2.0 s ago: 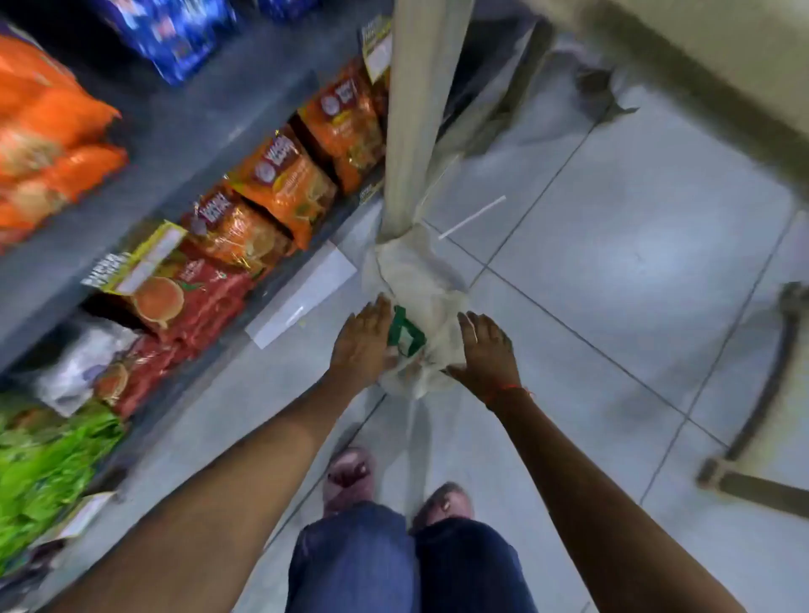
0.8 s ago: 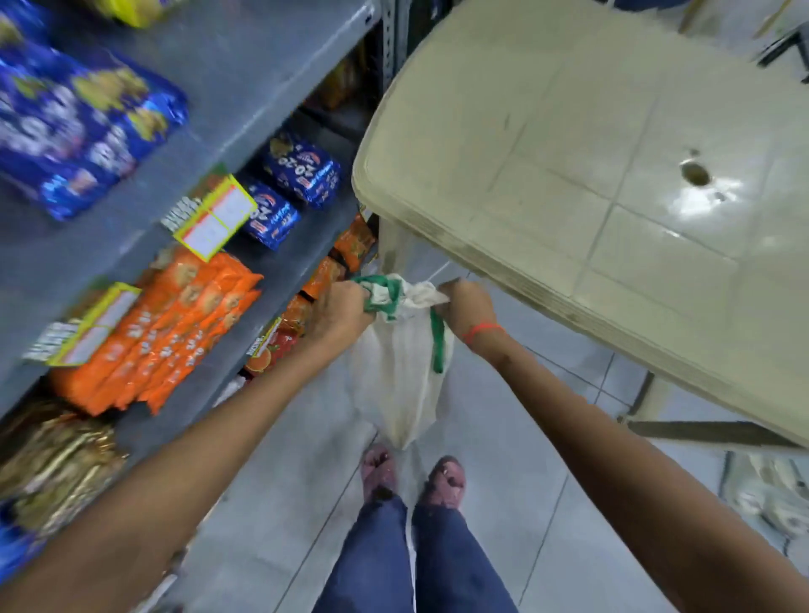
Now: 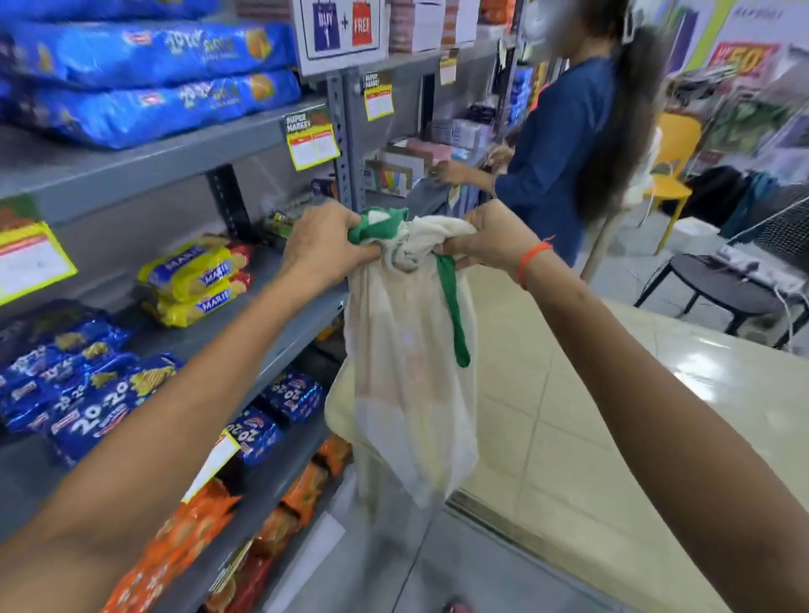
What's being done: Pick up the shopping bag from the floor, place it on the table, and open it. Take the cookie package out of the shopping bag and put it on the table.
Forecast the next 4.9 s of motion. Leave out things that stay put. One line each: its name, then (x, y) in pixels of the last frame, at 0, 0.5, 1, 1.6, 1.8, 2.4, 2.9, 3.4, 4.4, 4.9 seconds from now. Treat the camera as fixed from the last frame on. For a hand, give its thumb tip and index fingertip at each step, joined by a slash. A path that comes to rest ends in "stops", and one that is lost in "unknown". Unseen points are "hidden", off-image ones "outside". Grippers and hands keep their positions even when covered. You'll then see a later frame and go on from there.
white cloth bag with green handles: (411, 354) (422, 331) (416, 345) (418, 340) (413, 342) (414, 346) (409, 342) (410, 348) (409, 357) (408, 349)
left hand: (380, 247)/(359, 246) (399, 285)/(385, 287) (410, 316)/(400, 281) (435, 315)/(431, 307) (396, 304)/(390, 303) (359, 309)/(350, 316) (395, 316)/(392, 321) (419, 341)/(420, 323) (384, 329)/(397, 298) (390, 324)/(406, 311)
right hand: (441, 254)/(447, 248) (453, 281)/(460, 287) (436, 331)/(440, 303) (451, 309)/(452, 312) (477, 319)/(483, 325) (491, 326)/(493, 331) (436, 348)/(440, 342) (428, 353)/(436, 349) (441, 357)/(442, 340) (445, 343)/(445, 344)

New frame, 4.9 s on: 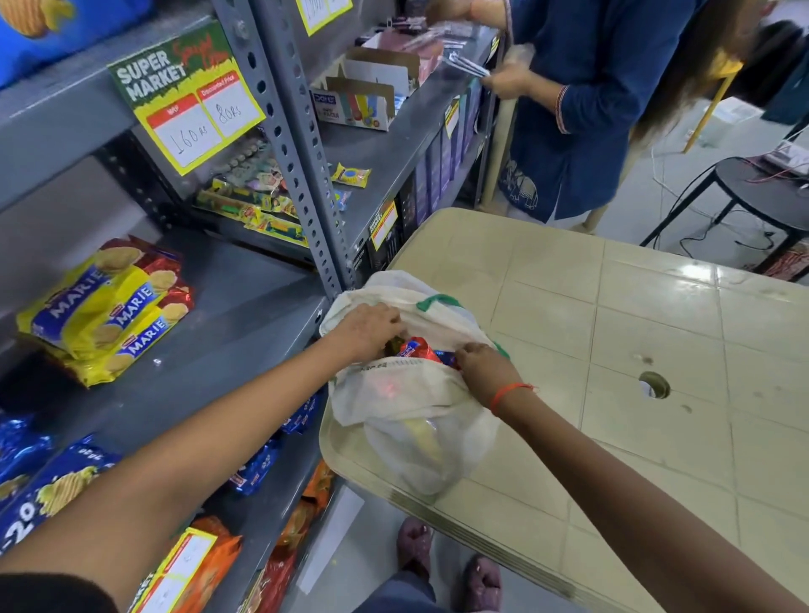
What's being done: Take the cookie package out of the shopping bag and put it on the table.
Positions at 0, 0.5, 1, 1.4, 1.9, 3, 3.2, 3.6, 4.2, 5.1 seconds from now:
white cloth bag with green handles: (415, 386) (433, 388) (424, 388) (424, 388) (424, 388) (424, 388) (424, 388) (424, 388) (393, 376) (411, 377)
yellow Marie biscuit pack: (417, 351) (417, 351) (404, 406) (427, 407) (523, 354) (577, 369) stops
blue 20-20 cookie pack: hidden (394, 369) (394, 369) (394, 369) (394, 369) (394, 369) (405, 402) (412, 396) (442, 384) (557, 477)
left hand: (387, 340)/(406, 316) (356, 404)/(386, 320) (389, 426)/(377, 390) (413, 413)/(402, 381) (492, 348)/(486, 322) (513, 368)/(513, 358) (408, 402)/(394, 393) (402, 405)/(385, 398) (374, 328)/(380, 342) (539, 465)/(536, 446)
right hand: (462, 363)/(462, 359) (461, 461)/(472, 372) (413, 423)/(431, 372) (427, 409)/(440, 383) (538, 328)/(532, 329) (542, 371)/(539, 360) (447, 390)/(440, 377) (428, 404)/(432, 381) (447, 368)/(454, 355) (579, 460)/(579, 461)

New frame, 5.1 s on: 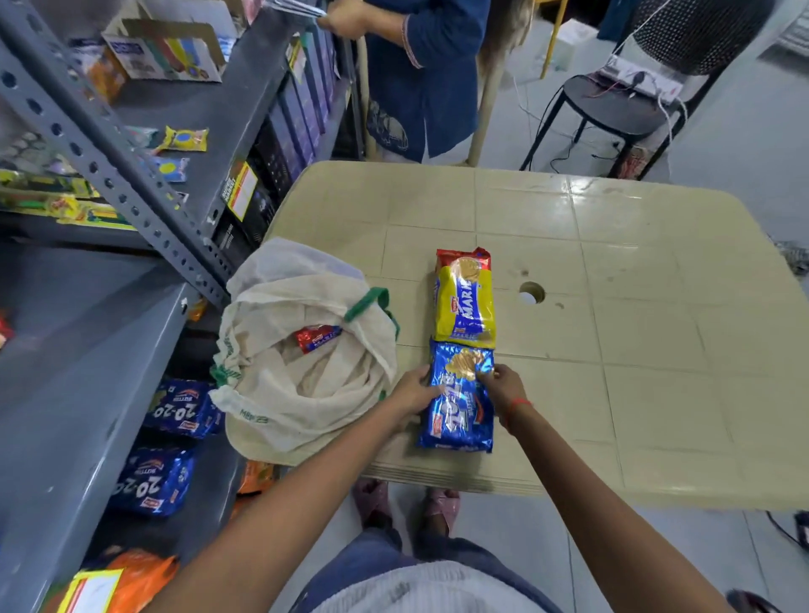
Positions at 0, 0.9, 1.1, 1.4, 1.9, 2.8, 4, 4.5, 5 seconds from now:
blue 20-20 cookie pack: hidden hidden (316, 301) (310, 279) (325, 296) (552, 294) (544, 298) stops
yellow Marie biscuit pack: (317, 337) (317, 337) (317, 337) (317, 337) (317, 337) (317, 337) (316, 315) (303, 292) (412, 343)
left hand: (444, 390)/(441, 375) (309, 337)/(306, 311) (272, 308)/(293, 265) (266, 285)/(286, 236) (321, 295)/(281, 301) (555, 304)/(532, 274) (304, 326)/(280, 306) (290, 277)/(295, 298) (411, 371)/(407, 359)
right hand: (479, 375)/(481, 376) (344, 350)/(339, 336) (333, 334)/(350, 297) (319, 320)/(346, 255) (320, 332)/(359, 290) (565, 302)/(564, 299) (334, 343)/(348, 321) (319, 270)/(337, 298) (413, 333)/(419, 346)

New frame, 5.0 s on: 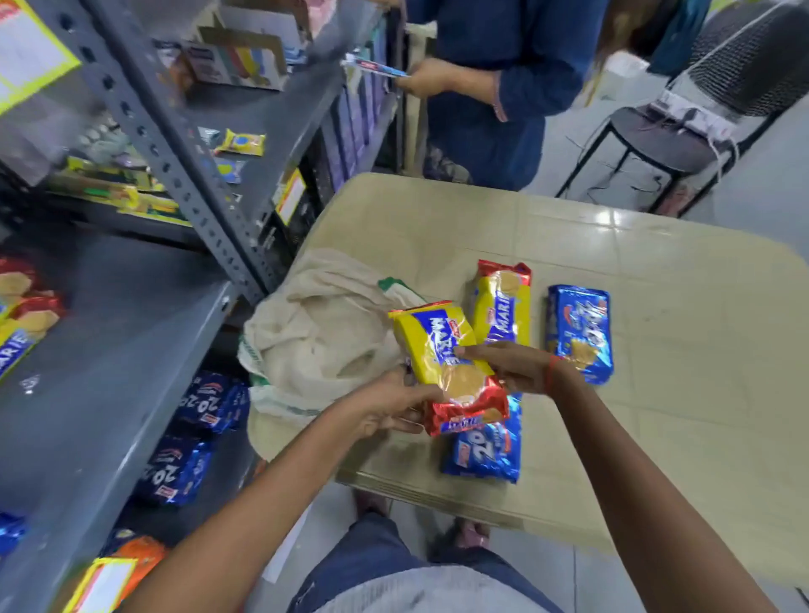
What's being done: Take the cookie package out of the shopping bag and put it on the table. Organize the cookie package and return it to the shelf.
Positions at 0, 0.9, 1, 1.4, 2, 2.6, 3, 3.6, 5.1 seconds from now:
yellow Marie biscuit pack: (502, 307) (502, 307) (502, 307) (502, 307) (502, 307) (502, 307) (502, 307) (502, 307) (284, 361)
blue 20-20 cookie pack: (485, 442) (485, 442) (497, 418) (506, 412) (604, 323) (602, 317) stops
yellow Marie biscuit pack: (449, 367) (595, 443) (598, 440) (598, 440) (598, 440) (579, 448) (510, 368) (517, 301) (261, 311)
left hand: (447, 396)/(443, 382) (536, 429)/(517, 397) (501, 414)/(467, 377) (505, 413)/(478, 403) (575, 332)/(580, 320) (562, 438)/(567, 424) (492, 356)/(509, 348) (503, 282)/(501, 285) (188, 332)/(220, 352)
right hand: (451, 357)/(454, 370) (575, 418)/(586, 405) (526, 420)/(535, 403) (517, 412)/(533, 388) (609, 339)/(622, 313) (583, 419)/(588, 424) (517, 354)/(507, 345) (524, 291)/(538, 280) (297, 261)/(286, 281)

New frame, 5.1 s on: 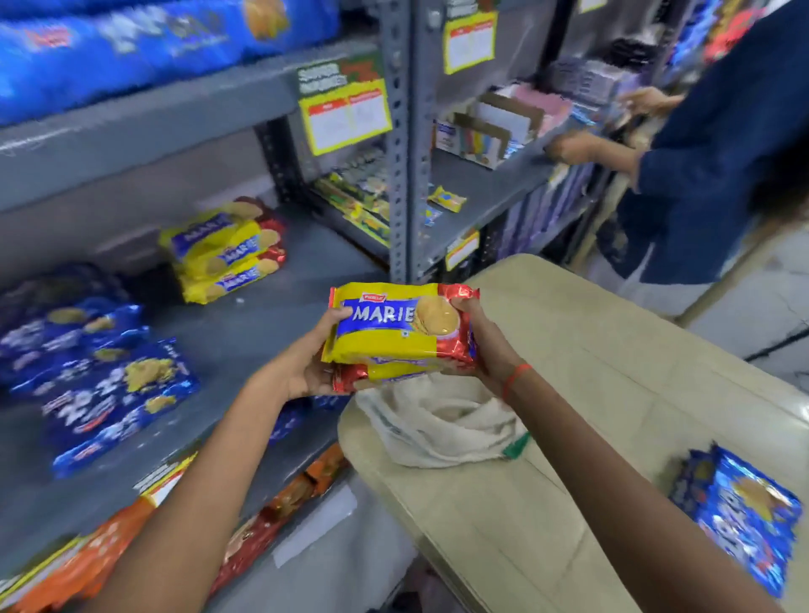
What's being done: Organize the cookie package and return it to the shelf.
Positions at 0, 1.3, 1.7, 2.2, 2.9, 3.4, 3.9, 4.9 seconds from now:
yellow Marie biscuit pack: (394, 372) (311, 308) stops
blue 20-20 cookie pack: (746, 516) (746, 516) (746, 516) (746, 516) (734, 521) (699, 508) (495, 379) (73, 366)
blue 20-20 cookie pack: (693, 483) hidden hidden hidden (667, 496) (637, 508) (478, 415) (135, 389)
yellow Marie biscuit pack: (399, 324) (283, 274) stops
left hand: (347, 314)/(356, 339) (241, 276)/(253, 292) (289, 309)/(253, 326) (532, 388)/(506, 388) (767, 495)/(722, 450) (703, 463)/(665, 470) (469, 364)/(454, 377) outside/(12, 408)
right hand: (446, 298)/(428, 310) (308, 230)/(320, 221) (352, 255)/(378, 280) (631, 416)/(654, 456) (729, 552)/(704, 559) (741, 536)/(715, 539) (537, 376)/(533, 402) (85, 335)/(125, 346)

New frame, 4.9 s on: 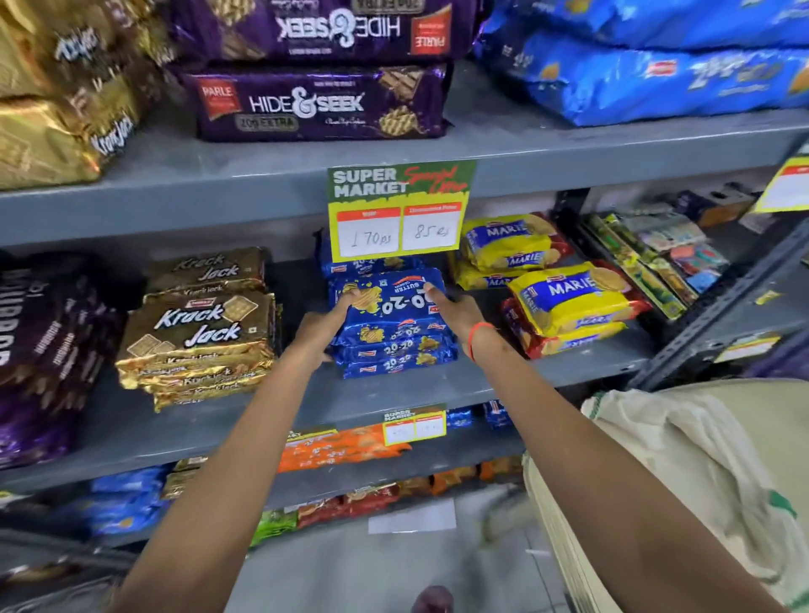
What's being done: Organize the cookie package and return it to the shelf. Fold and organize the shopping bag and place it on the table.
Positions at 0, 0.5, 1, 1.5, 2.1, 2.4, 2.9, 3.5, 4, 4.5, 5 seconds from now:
white cloth bag with green handles: (695, 474) (695, 474) (695, 474) (695, 474) (674, 486) (683, 508) (708, 562) (718, 574) (724, 578) (734, 574) (728, 573)
blue 20-20 cookie pack: (389, 301) (390, 304) (435, 348) stops
blue 20-20 cookie pack: (392, 334) (393, 337) (370, 321) (370, 321) hidden hidden hidden hidden hidden hidden hidden
left hand: (361, 288)/(348, 313) (355, 284)/(340, 316) (533, 343)/(505, 329) (666, 433)/(645, 428) (672, 424)/(680, 393) (700, 445)/(682, 423) (690, 461)/(676, 460) (670, 476)/(656, 476) (691, 474)/(686, 486) (689, 464)/(682, 468) (704, 483)/(689, 479)
right hand: (421, 284)/(427, 302) (432, 279)/(439, 301) (553, 354)/(563, 379) (798, 510)/(803, 535) (677, 552)/(682, 593) (770, 598)/outside outside outside outside outside outside

